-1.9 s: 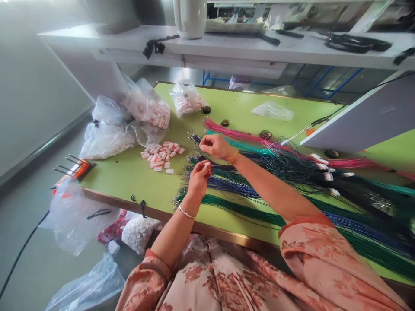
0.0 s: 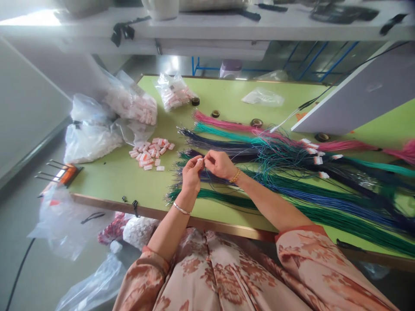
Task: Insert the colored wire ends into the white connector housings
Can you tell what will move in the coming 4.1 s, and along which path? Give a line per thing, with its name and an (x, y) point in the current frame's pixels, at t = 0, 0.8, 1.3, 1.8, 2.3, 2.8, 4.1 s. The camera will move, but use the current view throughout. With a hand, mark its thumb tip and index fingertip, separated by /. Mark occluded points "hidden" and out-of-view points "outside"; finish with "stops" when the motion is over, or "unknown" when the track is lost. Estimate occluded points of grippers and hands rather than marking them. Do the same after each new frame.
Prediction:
teal wire: hidden hidden (222, 129) (201, 124) (205, 150) (208, 159) (219, 160)
right hand: (205, 160)/(206, 162) (221, 131)/(220, 131) (223, 130)/(222, 130) (202, 126)/(201, 126) (206, 152)/(207, 153) (209, 161)/(211, 162) (216, 138)/(214, 141)

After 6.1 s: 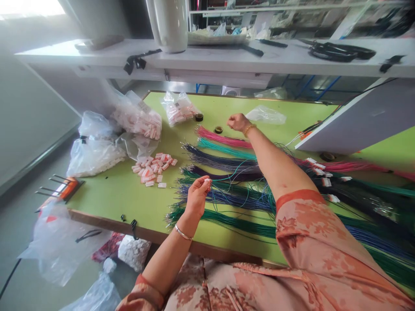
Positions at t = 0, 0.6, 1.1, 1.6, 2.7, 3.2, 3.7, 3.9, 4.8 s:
white connector housing: (207, 181) (207, 181) (207, 180) (208, 180) (223, 182) (318, 170) (313, 170) stops
pink wire: (228, 124) (205, 155) (243, 162) (244, 162) (252, 161) hidden hidden hidden hidden
left hand: (210, 180)/(208, 178) (211, 180)/(208, 177) (210, 179)/(206, 175) (211, 180)/(207, 176) (210, 177)/(209, 172) (206, 176)/(207, 171) (183, 182)/(187, 176) (161, 190)/(168, 184) (160, 194)/(160, 185)
right hand: (227, 123)/(226, 126) (205, 157)/(206, 158) (215, 179)/(216, 179) (215, 180)/(216, 181) (232, 188)/(227, 175) (319, 172)/(313, 164) unknown

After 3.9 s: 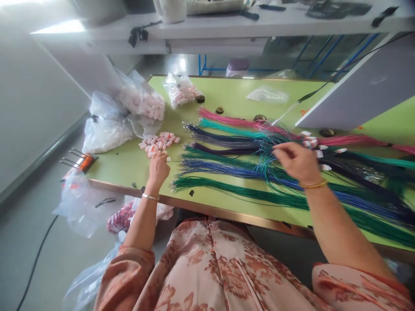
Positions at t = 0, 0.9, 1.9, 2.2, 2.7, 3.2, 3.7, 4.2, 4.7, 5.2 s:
white connector housing: hidden hidden (155, 159) (173, 178) (167, 175) (172, 177) (175, 178) (177, 178) stops
white connector housing: (169, 159) (164, 161) (131, 157) stops
green wire: hidden hidden hidden (193, 182) (194, 162) (177, 174) (182, 179) stops
left hand: (166, 163)/(172, 159) (165, 164)/(164, 158) (156, 163)/(157, 159) (175, 179)/(174, 176) (170, 176)/(168, 173) (171, 178)/(170, 174) (174, 179)/(174, 173) (177, 179)/(177, 174) (179, 180)/(179, 176) (180, 180)/(178, 178)
right hand: (277, 153)/(275, 151) (203, 177)/(204, 179) (202, 177)/(205, 178) (197, 185)/(198, 186) (195, 165)/(197, 166) (175, 173)/(177, 173) (183, 182)/(186, 183) (186, 183)/(189, 185) (185, 184)/(190, 186) (186, 186)/(188, 189)

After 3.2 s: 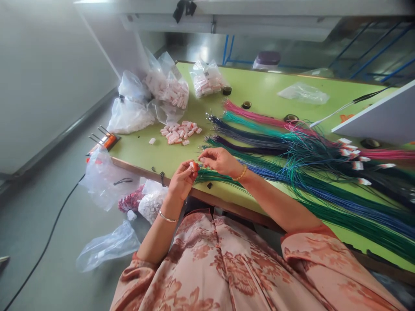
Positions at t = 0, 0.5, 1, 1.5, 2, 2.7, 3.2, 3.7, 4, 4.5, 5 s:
white connector housing: (194, 166) (198, 166) (201, 167) (202, 168) (202, 170) (201, 176) (203, 176) (203, 173) (204, 169) (208, 169) (211, 169)
green wire: (201, 163) (205, 169) (208, 170) (208, 169) (207, 171) hidden hidden hidden hidden hidden hidden
blue wire: hidden hidden hidden hidden hidden (219, 160) (217, 157) (199, 160) (211, 168) (215, 171) (215, 169)
left hand: (194, 167)/(192, 163) (198, 168)/(197, 162) (201, 168)/(200, 163) (204, 169)/(202, 166) (204, 170)/(201, 167) (203, 176)/(201, 172) (205, 175)/(203, 172) (205, 173)/(204, 169) (205, 169)/(203, 165) (209, 170)/(207, 166) (214, 169)/(210, 167)
right hand: (200, 161)/(201, 162) (207, 172)/(208, 173) (209, 174)/(212, 176) (208, 174)/(212, 177) (208, 176)/(209, 179) (222, 162)/(222, 163) (220, 161)/(217, 161) (201, 161)/(201, 162) (212, 170)/(214, 172) (216, 173)/(218, 177) (215, 173)/(219, 177)

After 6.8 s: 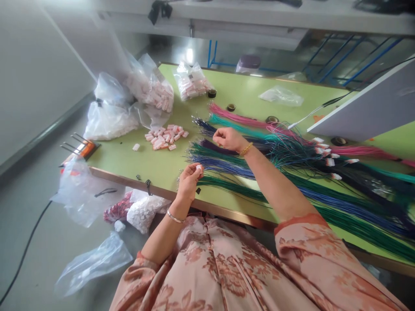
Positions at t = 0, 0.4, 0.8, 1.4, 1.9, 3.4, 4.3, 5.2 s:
white connector housing: (200, 168) (198, 168) (198, 167) (201, 168) (201, 169) (204, 166) (207, 164) (212, 165)
green wire: (213, 138) (199, 145) (206, 168) (206, 169) (206, 170) hidden hidden hidden
dark purple wire: hidden hidden hidden hidden hidden (212, 142) (214, 166) (215, 165)
left hand: (202, 167)/(199, 166) (200, 167)/(197, 165) (200, 167)/(197, 163) (203, 168)/(200, 166) (204, 168)/(200, 167) (207, 166)/(204, 164) (208, 164)/(206, 161) (216, 164)/(211, 162)
right hand: (213, 140)/(215, 142) (200, 148)/(201, 149) (208, 172)/(210, 172) (208, 173)/(208, 175) (208, 176)/(208, 177) (212, 141)/(211, 142) (215, 170)/(215, 170) (215, 169)/(217, 173)

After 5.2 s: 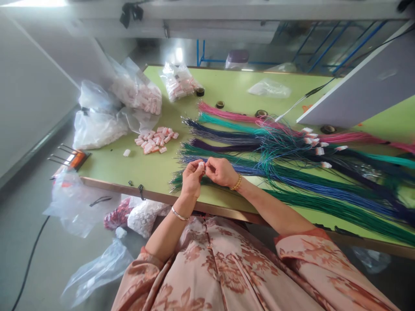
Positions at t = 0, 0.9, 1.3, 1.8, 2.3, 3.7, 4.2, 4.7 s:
white connector housing: (202, 165) (202, 163) (202, 162) (202, 161) (202, 156) (204, 157) stops
dark blue wire: hidden (209, 132) (211, 132) (198, 133) (208, 153) stops
left hand: (205, 164)/(201, 163) (205, 161)/(202, 160) (204, 161)/(202, 160) (204, 160)/(202, 160) (205, 155)/(201, 153) (206, 156)/(203, 154) stops
right hand: (206, 169)/(208, 172) (210, 134)/(210, 136) (212, 135)/(212, 135) (200, 136)/(200, 138) (210, 157)/(210, 156) (212, 159)/(212, 160) stops

